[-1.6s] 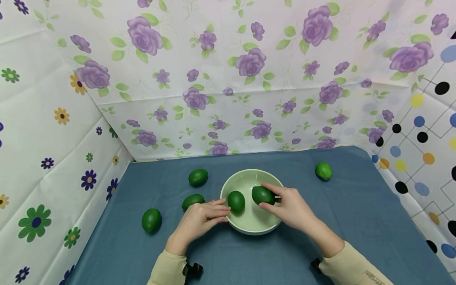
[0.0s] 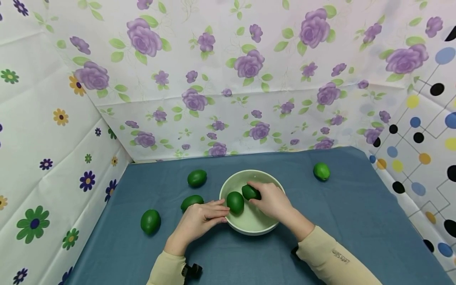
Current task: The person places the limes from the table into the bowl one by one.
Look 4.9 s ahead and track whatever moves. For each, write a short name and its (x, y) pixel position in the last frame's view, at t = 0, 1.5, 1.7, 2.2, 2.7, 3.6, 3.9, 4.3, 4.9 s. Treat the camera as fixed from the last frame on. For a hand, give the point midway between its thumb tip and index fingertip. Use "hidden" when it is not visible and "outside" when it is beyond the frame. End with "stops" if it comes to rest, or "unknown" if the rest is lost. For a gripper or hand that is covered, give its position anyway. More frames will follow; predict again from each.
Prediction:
right hand: (245, 191) (242, 188) (242, 187) (242, 187) (244, 185) (254, 181) (258, 181) (270, 181) (282, 179)

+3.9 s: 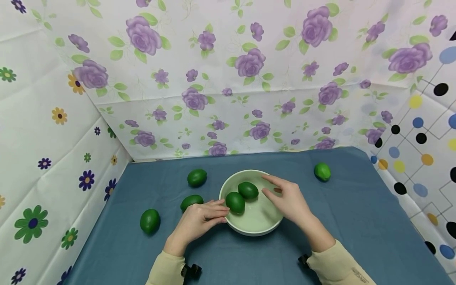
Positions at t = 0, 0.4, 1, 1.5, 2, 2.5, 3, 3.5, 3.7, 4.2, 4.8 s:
right hand: (258, 182) (271, 181) (283, 180) (291, 184) (302, 183) (310, 179) (315, 176) (316, 174) (316, 172) (314, 168) (313, 165)

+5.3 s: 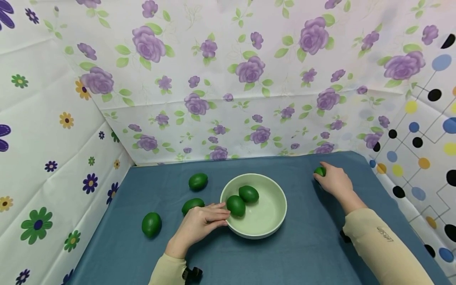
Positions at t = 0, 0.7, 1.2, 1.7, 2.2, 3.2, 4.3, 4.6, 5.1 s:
bright green lime: (321, 173) (321, 173) (321, 173) (320, 173) (321, 174) (319, 179) (317, 180) stops
right hand: (313, 167) (313, 169) (313, 170) (312, 170) (313, 170) (311, 174) (308, 175) stops

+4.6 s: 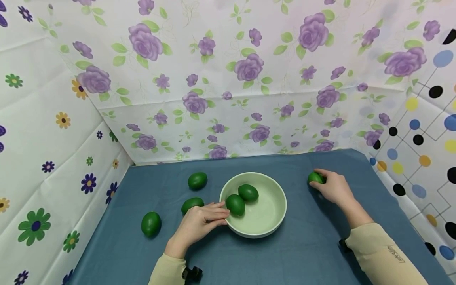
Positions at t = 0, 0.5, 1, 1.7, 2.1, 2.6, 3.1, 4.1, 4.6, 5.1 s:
bright green lime: (316, 179) (314, 179) (312, 179) (307, 180) (302, 181) (297, 183) (292, 185) (275, 190) (272, 192) (270, 195)
right hand: (307, 174) (305, 174) (301, 175) (297, 176) (294, 177) (288, 179) (283, 181) (267, 187) (263, 189) (261, 193)

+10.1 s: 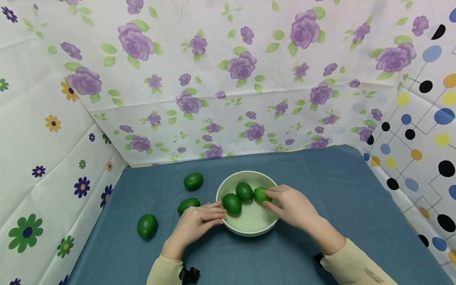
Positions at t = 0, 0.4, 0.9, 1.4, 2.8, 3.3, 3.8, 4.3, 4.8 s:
right hand: (259, 198) (269, 211) stops

